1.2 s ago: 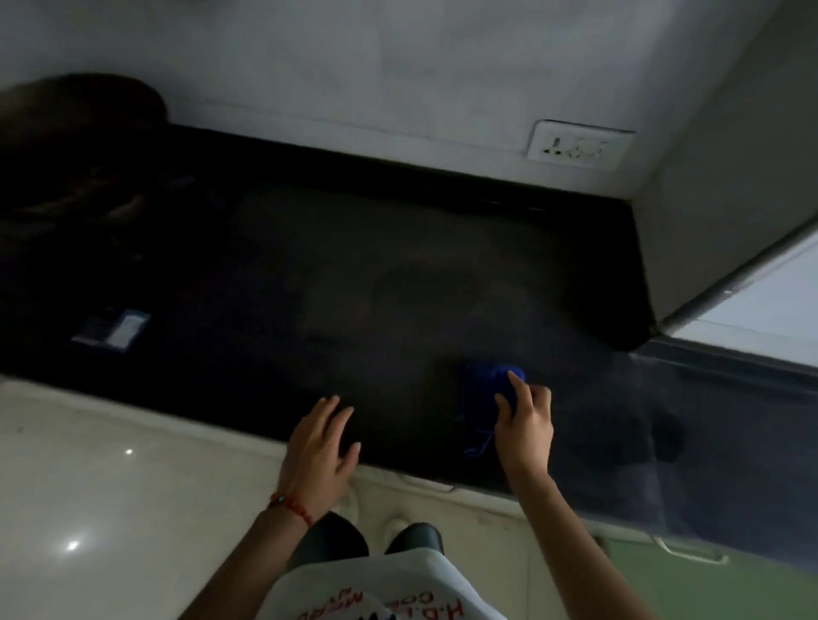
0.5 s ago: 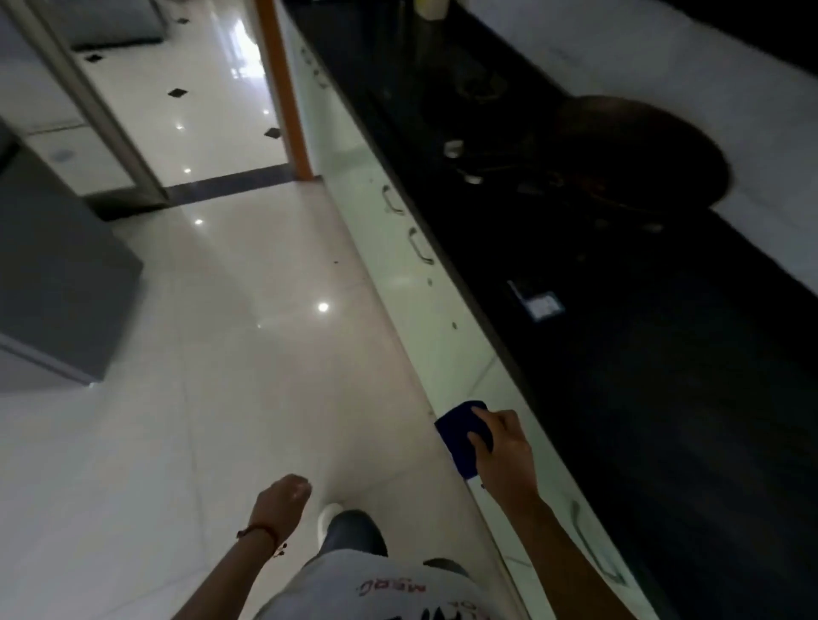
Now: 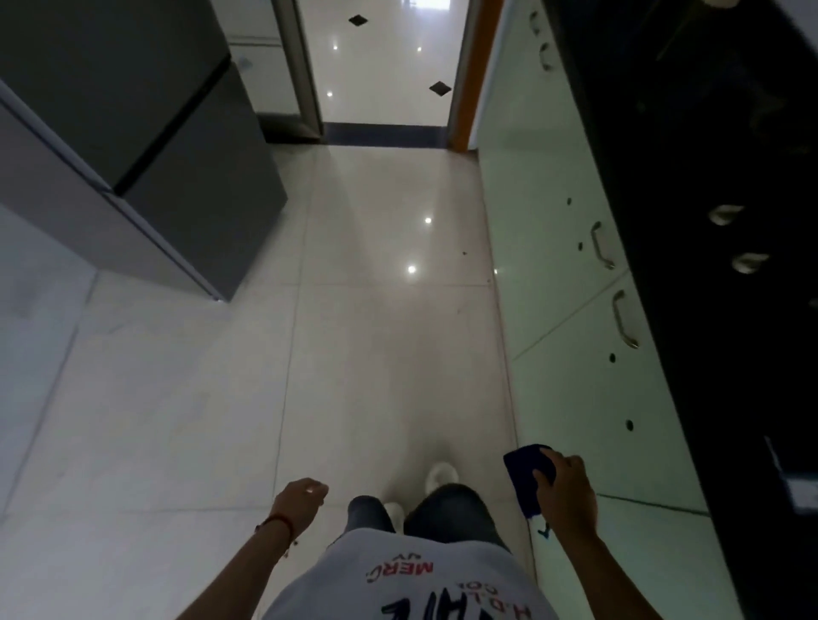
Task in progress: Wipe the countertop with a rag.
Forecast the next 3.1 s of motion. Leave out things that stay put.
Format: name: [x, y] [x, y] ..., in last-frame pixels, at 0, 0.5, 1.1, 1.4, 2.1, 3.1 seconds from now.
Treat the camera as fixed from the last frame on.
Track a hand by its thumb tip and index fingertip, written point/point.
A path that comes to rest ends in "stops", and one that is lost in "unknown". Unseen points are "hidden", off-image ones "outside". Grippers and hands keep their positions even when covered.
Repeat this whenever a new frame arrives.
blue rag: [527, 476] [471, 300] [447, 172] [457, 149] [510, 98] [670, 19]
left hand: [324, 492]/[327, 501] [320, 283]/[323, 286] [306, 159]/[307, 172] [351, 95]/[351, 104] [476, 43]/[473, 55] [617, 17]/[626, 21]
right hand: [538, 468]/[543, 450] [478, 290]/[477, 282] [455, 161]/[458, 160] [466, 141]/[471, 142] [519, 95]/[529, 98] [683, 13]/[701, 19]

